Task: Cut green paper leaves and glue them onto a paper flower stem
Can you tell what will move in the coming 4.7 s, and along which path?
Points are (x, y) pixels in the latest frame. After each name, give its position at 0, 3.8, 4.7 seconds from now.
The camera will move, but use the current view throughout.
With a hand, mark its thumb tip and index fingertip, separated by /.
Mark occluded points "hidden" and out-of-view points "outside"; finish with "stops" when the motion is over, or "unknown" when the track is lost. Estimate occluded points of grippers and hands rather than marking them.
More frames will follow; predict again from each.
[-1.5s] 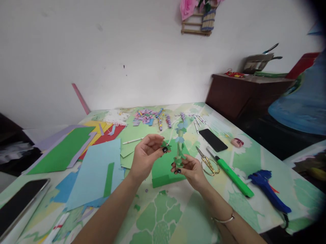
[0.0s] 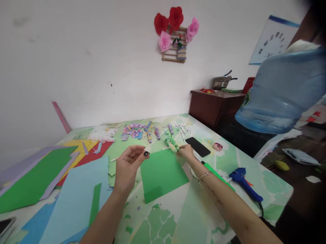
green paper strip: (95, 203) (167, 196) (166, 178)
left hand: (148, 152)/(144, 148) (169, 182)/(165, 181) (161, 181)/(165, 179)
right hand: (177, 146)/(178, 145) (217, 225)/(213, 231) (168, 185)/(167, 181)

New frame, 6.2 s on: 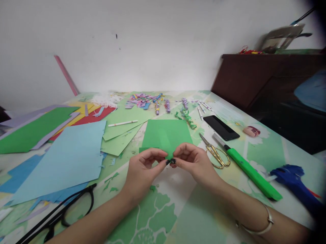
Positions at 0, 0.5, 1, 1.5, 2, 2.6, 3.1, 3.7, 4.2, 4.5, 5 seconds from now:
green paper strip: (169, 148) (166, 147) (167, 149) (168, 147) (168, 144) (160, 141) (159, 144) (151, 82) (164, 59) (174, 67) (181, 71)
gold-handled scissors: (214, 151) (214, 151) (214, 151) (214, 151) (214, 151) (215, 151) (206, 149) (204, 114) (205, 120) (213, 122) (217, 125)
left hand: (167, 161)/(166, 156) (167, 163)/(167, 158) (166, 162)/(166, 155) (166, 164)/(167, 154) (169, 163)/(167, 155) (165, 156)/(162, 149) (161, 155)/(159, 149) (149, 105)/(151, 93) (157, 96)/(159, 81) (163, 105)/(165, 87) (168, 109)/(173, 90)
right hand: (171, 161)/(176, 156) (171, 163)/(173, 157) (173, 165)/(172, 156) (175, 165)/(174, 157) (175, 167)/(172, 161) (215, 149)/(211, 145) (208, 153)/(208, 144) (190, 116)/(190, 127) (185, 136)/(200, 135) (186, 136)/(201, 136) (185, 141)/(197, 140)

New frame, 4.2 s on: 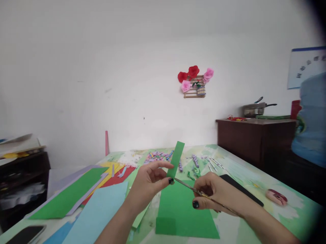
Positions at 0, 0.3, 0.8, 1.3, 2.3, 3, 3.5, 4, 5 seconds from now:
green paper strip: (176, 159) (180, 163) (184, 165) (184, 165) (184, 165) (188, 164) (193, 169) (192, 170) (189, 174)
gold-handled scissors: (201, 194) (205, 197) (206, 199) (206, 198) (205, 198) (207, 177) (209, 177) (207, 178) (205, 179)
left hand: (174, 179)/(174, 168) (177, 184)/(177, 173) (180, 187)/(181, 175) (180, 187)/(181, 174) (180, 187)/(182, 175) (189, 191)/(187, 176) (188, 187)/(185, 175) (187, 185)/(184, 182) (192, 189)/(186, 188)
right hand: (192, 206)/(204, 205) (193, 206)/(205, 205) (192, 210)/(202, 209) (192, 208)/(200, 209) (191, 210)/(203, 210) (194, 178)/(193, 174) (197, 180)/(198, 179) (197, 182)/(198, 183) (194, 185)/(196, 185)

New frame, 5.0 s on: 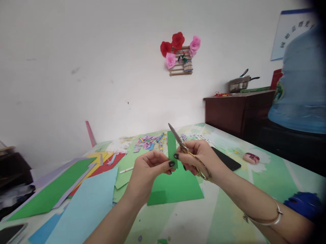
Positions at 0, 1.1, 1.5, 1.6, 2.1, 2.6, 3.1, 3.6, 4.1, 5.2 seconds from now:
green paper strip: (172, 149) (169, 144) (168, 143) (168, 143) (166, 144) (160, 143) (158, 142) (167, 146) (168, 146) (170, 146)
gold-handled scissors: (187, 150) (185, 153) (185, 153) (185, 153) (190, 147) (195, 156) (190, 223) stops
left hand: (176, 163)/(169, 162) (173, 159)/(170, 156) (172, 161)/(168, 157) (172, 160)/(168, 157) (168, 157)/(160, 155) (162, 153)/(159, 151) (161, 154)/(157, 147) (169, 159)/(160, 147) (172, 159)/(160, 150) (167, 158)/(161, 154)
right hand: (178, 159)/(180, 159) (176, 162)/(178, 161) (176, 162)/(177, 160) (176, 162)/(177, 160) (179, 151)/(179, 148) (190, 166)/(197, 164) (200, 212)/(202, 216) (176, 157)/(172, 151) (179, 159)/(179, 159) (179, 157)/(176, 155)

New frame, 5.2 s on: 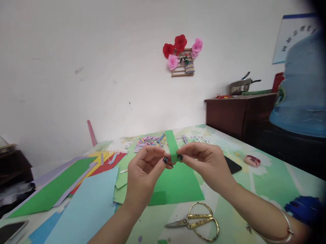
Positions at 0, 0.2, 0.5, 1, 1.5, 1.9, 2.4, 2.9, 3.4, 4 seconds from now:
green paper strip: (172, 146) (173, 149) (173, 152) (171, 145) (168, 142) (168, 143) (170, 147) (173, 163) (177, 164) (181, 163)
left hand: (169, 158)/(164, 154) (175, 163)/(167, 152) (177, 166)/(174, 155) (172, 162)/(171, 157) (169, 161)/(172, 158) (167, 160)/(172, 159) (169, 160)/(171, 160) (168, 158)/(168, 158) (170, 157)/(166, 154) (171, 157)/(169, 156)
right hand: (181, 157)/(178, 155) (181, 157)/(179, 154) (180, 160)/(179, 156) (182, 159)/(177, 159) (182, 158)/(176, 161) (181, 158)/(174, 158) (181, 158)/(175, 160) (178, 160)/(175, 159) stops

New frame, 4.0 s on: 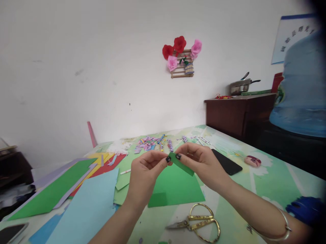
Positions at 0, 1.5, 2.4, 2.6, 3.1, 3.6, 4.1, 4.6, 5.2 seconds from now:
green paper strip: (181, 164) (183, 162) (182, 161) (182, 161) (182, 161) (183, 162) (184, 164) (188, 158) (183, 166)
left hand: (171, 158)/(169, 157) (176, 158)/(174, 161) (176, 160)/(176, 161) (176, 162)/(175, 164) (172, 165)/(174, 166) (174, 165)/(178, 166) (175, 168)/(177, 169) (173, 165)/(174, 169) (177, 164)/(176, 172)
right hand: (177, 156)/(176, 158) (178, 154)/(176, 158) (180, 159)/(176, 159) (179, 159)/(177, 159) (180, 160)/(176, 162) (181, 161)/(178, 163) (179, 163)/(177, 163) (183, 155)/(182, 153) (183, 162)/(180, 159)

